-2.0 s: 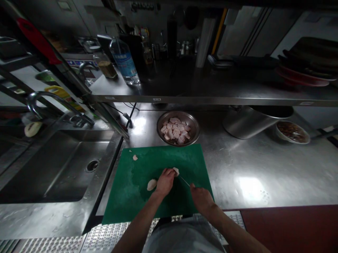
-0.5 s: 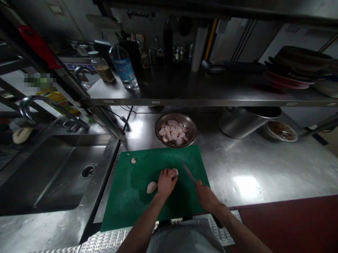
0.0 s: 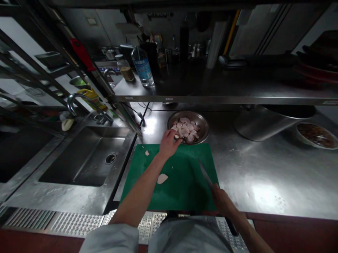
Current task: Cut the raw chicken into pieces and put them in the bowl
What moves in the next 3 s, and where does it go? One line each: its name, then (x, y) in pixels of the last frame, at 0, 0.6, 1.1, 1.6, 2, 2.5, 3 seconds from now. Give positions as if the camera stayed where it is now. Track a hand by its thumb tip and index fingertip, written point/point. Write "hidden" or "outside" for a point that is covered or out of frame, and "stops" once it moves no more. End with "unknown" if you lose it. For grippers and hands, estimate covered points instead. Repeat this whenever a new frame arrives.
kitchen knife: (208, 179) (187, 178) (182, 181) (181, 182) (180, 184) (195, 172) (210, 178)
raw chicken piece: (163, 179) (172, 173) (172, 173) (172, 174) (171, 174) (172, 174) (178, 132)
left hand: (179, 142)/(178, 138) (171, 177)/(172, 174) (171, 176)/(174, 176) (169, 178)/(172, 177) (168, 179)/(171, 179) (171, 177)/(171, 174) (183, 141)/(182, 136)
right hand: (214, 190)/(211, 191) (197, 189)/(194, 183) (191, 189)/(188, 184) unknown

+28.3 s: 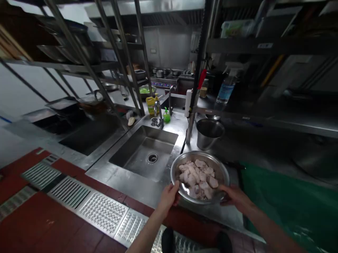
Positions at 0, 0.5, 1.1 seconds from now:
wide steel bowl of chicken: (200, 177) (200, 173) (205, 151)
empty steel bowl: hidden (181, 190) (171, 161)
left hand: (179, 182)/(179, 190) (186, 192)/(186, 190) (165, 176)/(166, 172)
right hand: (217, 187)/(216, 190) (223, 187)/(223, 187) (219, 168)/(221, 169)

